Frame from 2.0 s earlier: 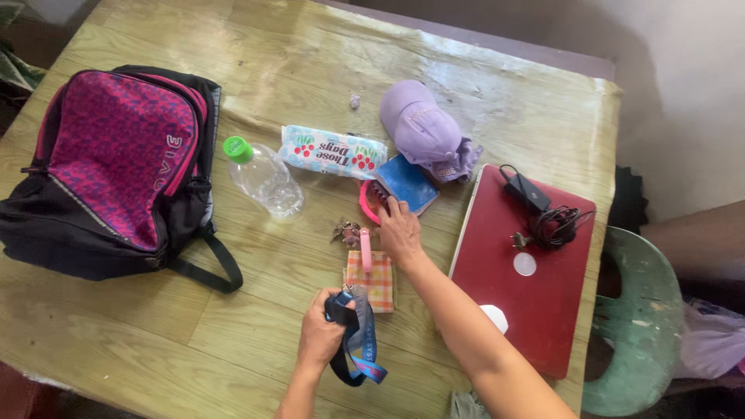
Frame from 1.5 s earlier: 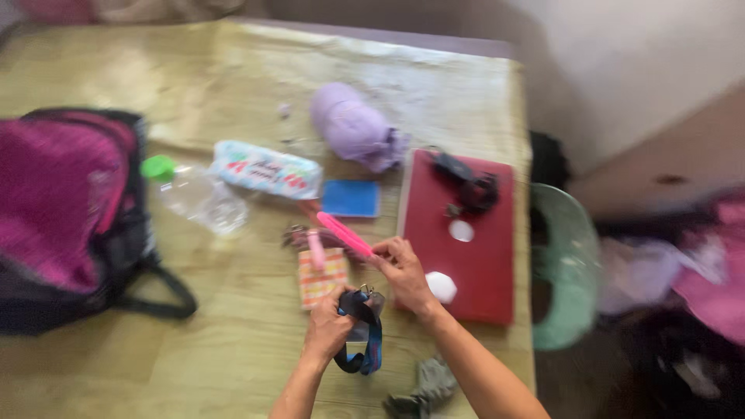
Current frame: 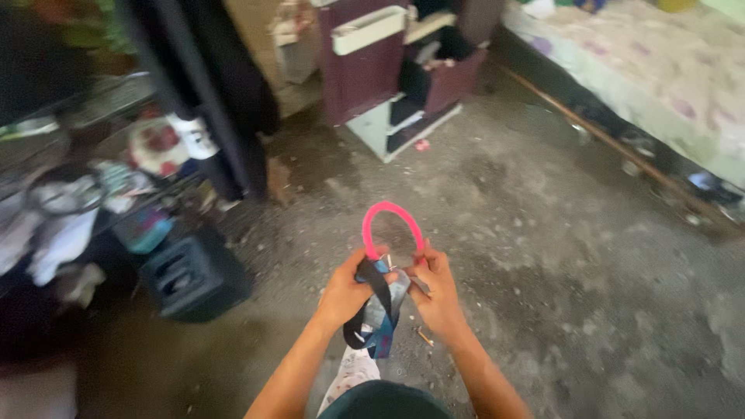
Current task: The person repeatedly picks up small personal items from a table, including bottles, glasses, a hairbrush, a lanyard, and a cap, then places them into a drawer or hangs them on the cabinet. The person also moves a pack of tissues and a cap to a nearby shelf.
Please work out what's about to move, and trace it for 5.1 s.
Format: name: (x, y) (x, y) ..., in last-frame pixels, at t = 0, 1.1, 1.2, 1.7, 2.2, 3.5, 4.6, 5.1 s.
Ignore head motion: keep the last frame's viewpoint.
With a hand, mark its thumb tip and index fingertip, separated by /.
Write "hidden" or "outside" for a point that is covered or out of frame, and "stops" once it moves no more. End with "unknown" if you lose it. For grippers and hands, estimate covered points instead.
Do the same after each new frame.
blue and black lanyard with ID holder: (378, 308) (455, 194) (457, 161) (410, 53) (405, 52) (427, 55) (359, 8) outside
pink fuzzy headband: (392, 221) (535, 72) (541, 21) outside hidden hidden outside outside
left hand: (393, 279)/(382, 254) (520, 115)/(503, 104) (516, 74)/(507, 54) outside outside outside outside outside
right hand: (410, 285)/(404, 273) (547, 110)/(554, 91) (555, 61)/(560, 41) outside unknown

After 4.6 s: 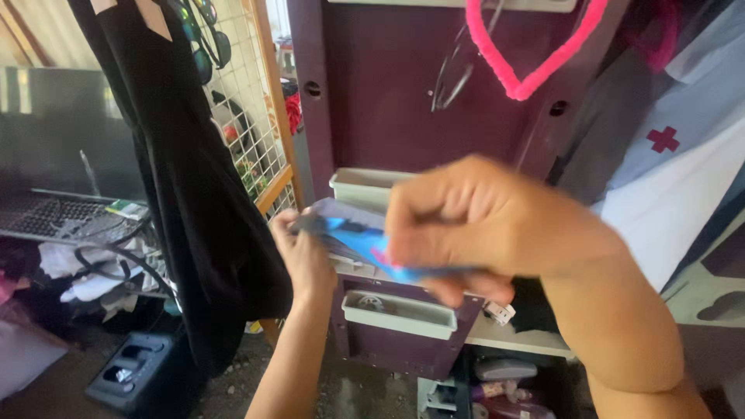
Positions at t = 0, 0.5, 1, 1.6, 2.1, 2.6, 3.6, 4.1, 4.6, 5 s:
blue and black lanyard with ID holder: (355, 239) (367, 218) (423, 164) (376, 210) (350, 209) stops
left hand: (308, 208)/(296, 210) (328, 210)/(330, 211) (326, 155)/(331, 161) (377, 50)/(373, 33) (350, 242)/(350, 222) outside unknown
right hand: (395, 238)/(401, 262) (398, 30)/(395, 36) unknown

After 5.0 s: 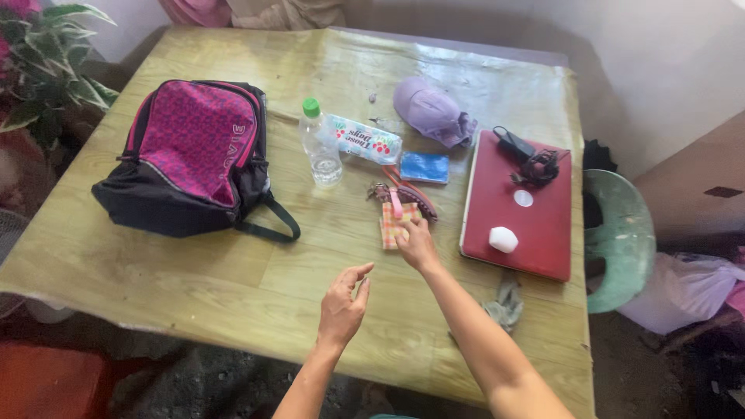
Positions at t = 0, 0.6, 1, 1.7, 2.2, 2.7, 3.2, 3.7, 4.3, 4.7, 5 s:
keys with pink strap: (389, 198) (402, 203) (489, 226) (620, 342) outside outside hidden hidden hidden hidden hidden
maroon hair clip: (419, 203) (419, 203) (422, 197) (473, 216) outside outside hidden hidden hidden hidden hidden
left hand: (367, 282)/(371, 266) (399, 239)/(400, 221) (418, 213)/(420, 197) (486, 228)/(477, 216) outside outside unknown
right hand: (398, 235)/(400, 222) (422, 222)/(412, 215) (517, 240)/(512, 217) (658, 365)/(676, 337) outside outside unknown

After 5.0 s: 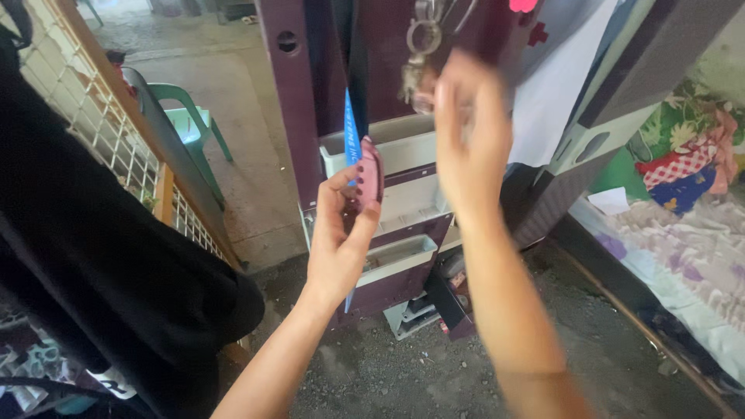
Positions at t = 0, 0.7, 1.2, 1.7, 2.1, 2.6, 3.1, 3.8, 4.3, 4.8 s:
maroon hair clip: (368, 175) (432, 83) (410, 101) (503, 50) (428, 205) hidden hidden hidden hidden hidden
left hand: (376, 203)/(358, 168) (397, 177)/(389, 151) (367, 203)/(362, 182) (308, 242)/(302, 224) (340, 252)/(337, 234) (293, 303)/(288, 285) outside outside unknown
right hand: (440, 94)/(449, 71) (450, 76)/(463, 54) (426, 92)/(439, 77) (525, 81)/(536, 76) (455, 196)/(457, 186) (423, 247)/(421, 255) outside outside unknown

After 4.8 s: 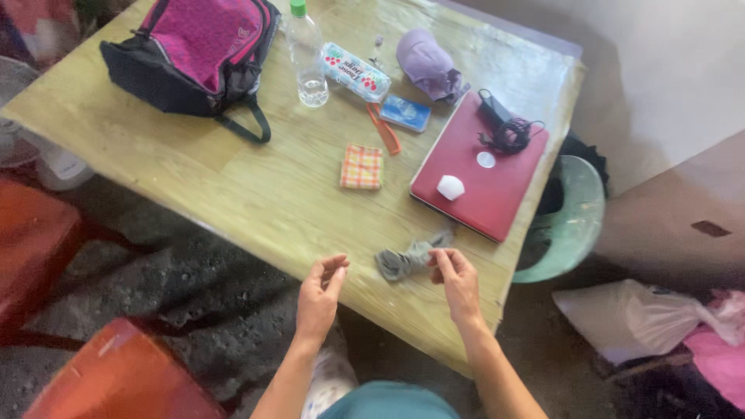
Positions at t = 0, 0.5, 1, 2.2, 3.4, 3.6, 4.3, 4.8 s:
orange comb: (384, 129) (384, 129) (384, 129) (459, 303) outside outside outside outside
folded orange plaid handkerchief: (362, 168) (362, 168) (333, 163) (416, 251) outside outside outside outside
left hand: (341, 267)/(344, 256) (323, 170)/(328, 165) (342, 162)/(345, 133) (414, 244)/(424, 246) outside outside outside outside
right hand: (440, 254)/(431, 255) (388, 194)/(400, 188) (343, 183)/(342, 176) (499, 284)/(496, 284) outside outside unknown

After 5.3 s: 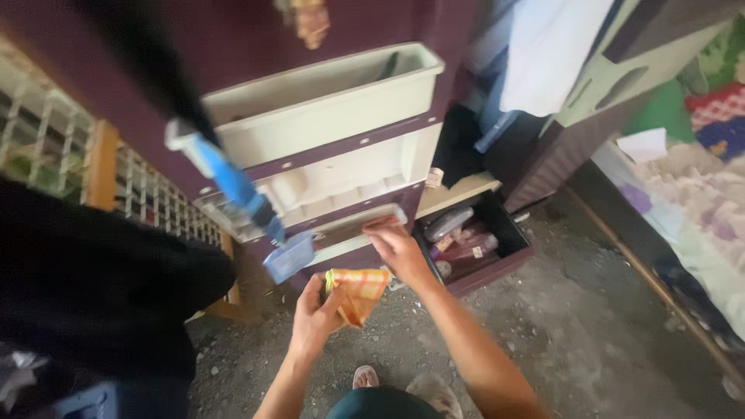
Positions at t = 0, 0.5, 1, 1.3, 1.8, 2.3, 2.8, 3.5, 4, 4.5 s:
orange comb: (378, 225) (336, 252) (336, 252) (336, 252) (336, 252) (336, 252) (336, 252) hidden hidden hidden
folded orange plaid handkerchief: (357, 292) (462, 198) (480, 136) (443, 112) (443, 112) (443, 112) (443, 112) hidden hidden hidden
maroon plastic drawer: (471, 246) (471, 246) (471, 246) (471, 246) (458, 199) (447, 205) (449, 211) hidden hidden hidden
left hand: (343, 288)/(342, 284) (437, 220)/(431, 203) (454, 204)/(449, 195) (455, 211)/(447, 201) (455, 255)/(459, 229) (432, 255)/(434, 223) (445, 268)/(434, 242) outside outside outside
right hand: (376, 242)/(370, 235) (470, 193)/(469, 185) (484, 150)/(496, 127) (466, 224)/(467, 208) (479, 228)/(506, 207) (461, 227)/(470, 213) (436, 241)/(436, 224) outside outside outside

